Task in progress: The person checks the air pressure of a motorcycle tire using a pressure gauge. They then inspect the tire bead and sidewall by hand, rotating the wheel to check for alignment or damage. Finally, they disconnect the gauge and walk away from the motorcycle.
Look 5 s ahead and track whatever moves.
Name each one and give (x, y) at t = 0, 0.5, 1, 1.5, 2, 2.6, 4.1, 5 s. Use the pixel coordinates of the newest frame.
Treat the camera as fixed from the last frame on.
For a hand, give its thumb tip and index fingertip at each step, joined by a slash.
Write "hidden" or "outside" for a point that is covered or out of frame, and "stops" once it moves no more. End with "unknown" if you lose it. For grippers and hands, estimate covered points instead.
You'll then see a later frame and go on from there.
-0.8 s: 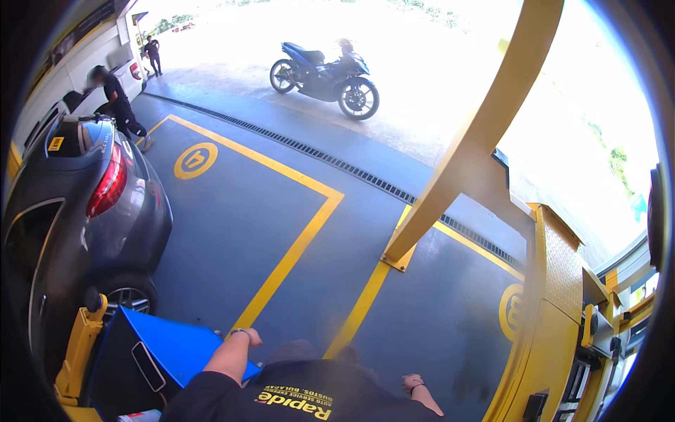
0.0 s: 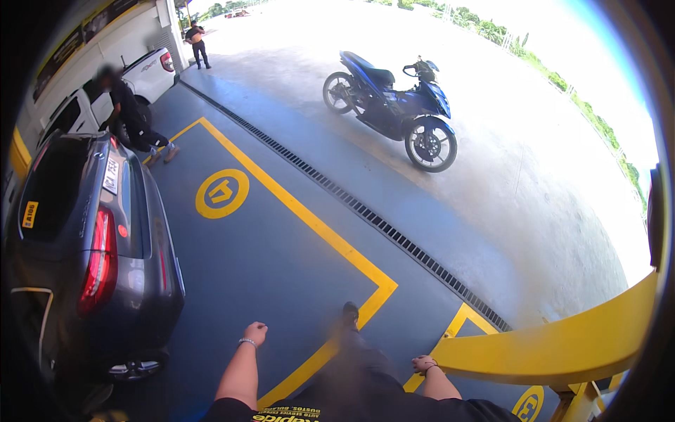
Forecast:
left hand: (270, 334)/(268, 332) (282, 274)/(279, 280) (267, 185)/(265, 189) (281, 127)/(279, 131) (273, 121)/(270, 126) (293, 68)/(292, 69) (375, 59)/(376, 62) (444, 80)/(450, 82)
right hand: (415, 360)/(415, 361) (385, 220)/(388, 222) (361, 175)/(365, 179) (353, 131)/(355, 137) (341, 98)/(344, 102) (349, 55)/(357, 53) (372, 62)/(374, 63) (418, 73)/(423, 70)

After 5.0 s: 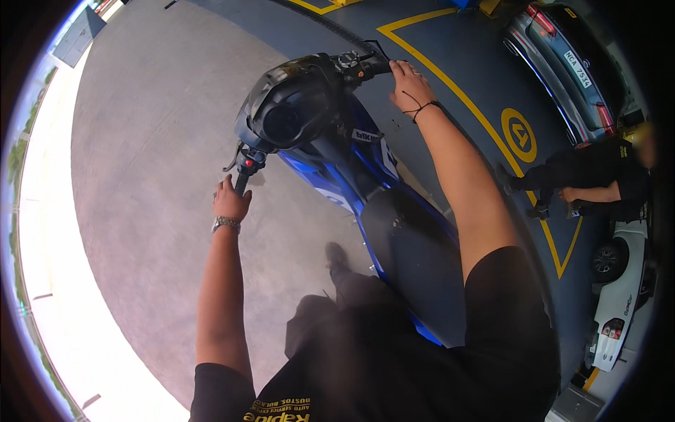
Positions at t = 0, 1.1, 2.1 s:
blue and black motorcycle: (371, 190) (370, 197) (356, 177)
left hand: (250, 193)/(236, 180) (268, 187)/(261, 185) (282, 184)/(277, 185)
right hand: (397, 92)/(395, 65) (384, 80)/(366, 61) (317, 30)/(290, 28)

